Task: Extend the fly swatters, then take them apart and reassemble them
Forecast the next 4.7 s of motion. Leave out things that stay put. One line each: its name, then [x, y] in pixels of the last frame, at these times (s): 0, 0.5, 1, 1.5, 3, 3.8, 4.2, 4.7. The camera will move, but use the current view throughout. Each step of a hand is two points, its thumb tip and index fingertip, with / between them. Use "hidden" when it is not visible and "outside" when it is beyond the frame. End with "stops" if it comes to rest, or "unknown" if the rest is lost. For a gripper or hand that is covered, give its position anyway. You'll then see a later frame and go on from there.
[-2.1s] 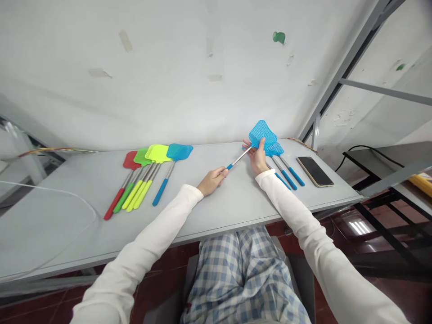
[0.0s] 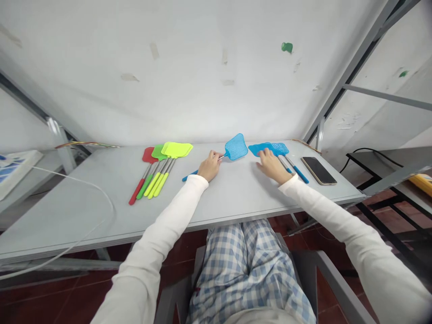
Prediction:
blue telescopic fly swatter: [219, 158] [224, 160] [217, 157] [221, 161] [220, 163] [221, 164] [220, 166] [222, 167]
left hand: [220, 159]/[222, 156] [229, 161]/[228, 162] [217, 156]/[219, 158] [224, 161]/[225, 161] [226, 164]/[228, 164] [226, 164]/[227, 166] [227, 166]/[226, 170] [229, 168]/[228, 170]
right hand: [258, 162]/[257, 155] [232, 160]/[230, 161] [245, 153]/[240, 153] [235, 163]/[236, 160] [240, 158]/[238, 159] stops

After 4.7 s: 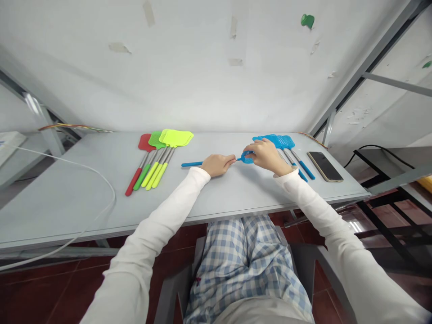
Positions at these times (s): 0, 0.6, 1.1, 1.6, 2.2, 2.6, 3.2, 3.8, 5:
blue telescopic fly swatter: [227, 160] [228, 158] [229, 156] [233, 156] [234, 160] [232, 159] [234, 156] [239, 157] [255, 156]
left hand: [234, 161]/[233, 163] [233, 159]/[231, 160] [228, 159]/[230, 158] [231, 158]/[235, 156] [237, 160]/[240, 160] [235, 161]/[234, 161] [234, 158]/[234, 157] [236, 156]/[237, 163] [227, 147]/[227, 151]
right hand: [248, 153]/[244, 154] [250, 150]/[244, 150] [255, 151]/[249, 137] [254, 155]/[252, 151] [253, 156]/[250, 149] [252, 154]/[264, 132] [239, 157]/[241, 157] [247, 155]/[248, 156] [252, 157]/[255, 158]

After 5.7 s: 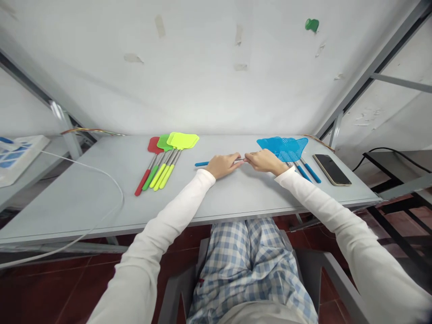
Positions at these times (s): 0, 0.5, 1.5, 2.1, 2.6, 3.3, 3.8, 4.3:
blue telescopic fly swatter: [252, 158] [252, 150] [256, 157] [268, 159] [267, 154] [269, 157] [254, 152] [249, 153]
left hand: [241, 162]/[236, 159] [226, 153]/[223, 155] [231, 158]/[227, 161] [223, 159]/[220, 161] [224, 159]/[221, 159] [232, 161]/[228, 160] [225, 155]/[221, 156] [228, 156]/[223, 157]
right hand: [246, 160]/[249, 160] [267, 151]/[269, 152] [251, 160]/[258, 157] [271, 160]/[276, 158] [268, 153]/[272, 154] [248, 157]/[254, 161] [269, 152]/[274, 154] [252, 149]/[260, 154]

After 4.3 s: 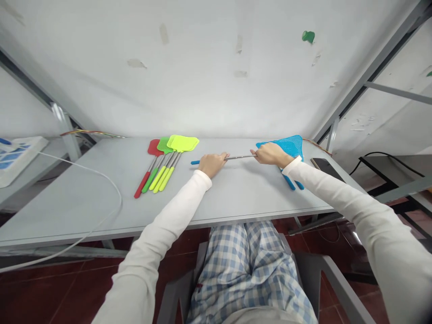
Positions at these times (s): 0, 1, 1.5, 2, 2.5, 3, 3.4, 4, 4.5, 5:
blue telescopic fly swatter: [248, 157] [245, 158] [240, 154] [237, 157] [238, 160] [234, 162] [234, 160] [243, 158] [254, 157] [250, 157]
left hand: [228, 159]/[223, 160] [227, 159]/[223, 160] [222, 152]/[217, 156] [227, 162]/[218, 160] [230, 165]/[221, 163] [234, 165]/[225, 163] [235, 163]/[226, 162] [241, 160]/[232, 171] [233, 163]/[224, 166] [218, 162]/[214, 163]
right hand: [252, 153]/[259, 158] [253, 166]/[250, 158] [261, 148]/[265, 135] [258, 151]/[256, 148] [261, 155]/[259, 151] [249, 156]/[248, 152] [249, 154]/[251, 142] [252, 155]/[248, 155] [261, 155]/[259, 157] [262, 159]/[263, 159]

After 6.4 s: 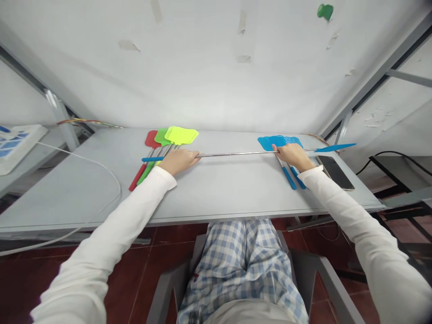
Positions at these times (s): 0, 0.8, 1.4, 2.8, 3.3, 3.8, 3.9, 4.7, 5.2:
blue telescopic fly swatter: [248, 153] [253, 156] [248, 156] [240, 161] [234, 156] [235, 158] [234, 153] [269, 153] [266, 159]
left hand: [199, 158]/[193, 159] [213, 160]/[209, 160] [223, 157]/[217, 159] [234, 166]/[225, 163] [221, 161]/[213, 160] [232, 163]/[226, 164] [232, 159]/[230, 160] [171, 163]/[168, 156] [176, 162]/[168, 159]
right hand: [273, 147]/[281, 155] [259, 152]/[269, 159] [246, 152]/[254, 158] [239, 162]/[242, 161] [265, 143]/[265, 141] [272, 138]/[263, 143] [273, 142]/[261, 149] [278, 170]/[275, 165] [274, 173]/[276, 167]

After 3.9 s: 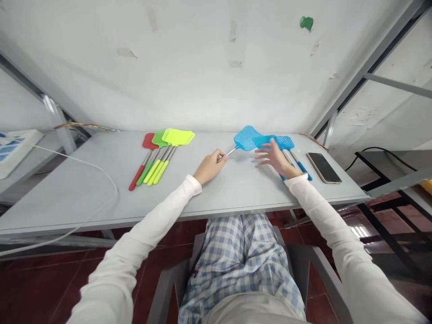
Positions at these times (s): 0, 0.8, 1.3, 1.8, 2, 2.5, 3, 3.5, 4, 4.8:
blue telescopic fly swatter: [230, 152] [264, 152] [260, 158] stops
neon yellow telescopic fly swatter: [171, 153] [171, 154] [169, 157] [227, 168] [228, 160] [232, 154] [234, 150] [234, 141] [245, 149] [238, 135]
left hand: [228, 157]/[226, 159] [169, 163]/[167, 157] [174, 163]/[167, 160] [212, 173]/[210, 171] [211, 164]/[212, 162] [234, 157]/[233, 154] [230, 152]/[230, 154] [218, 146]/[218, 148] [232, 152]/[232, 149] [193, 138]/[197, 139]
right hand: [265, 140]/[256, 148] [272, 167]/[269, 163] [269, 170]/[270, 165] [240, 170]/[233, 160] [236, 165]/[233, 159] [236, 156]/[235, 154] [242, 151]/[234, 151] [255, 140]/[249, 139] [236, 151]/[237, 152] [270, 136]/[265, 138]

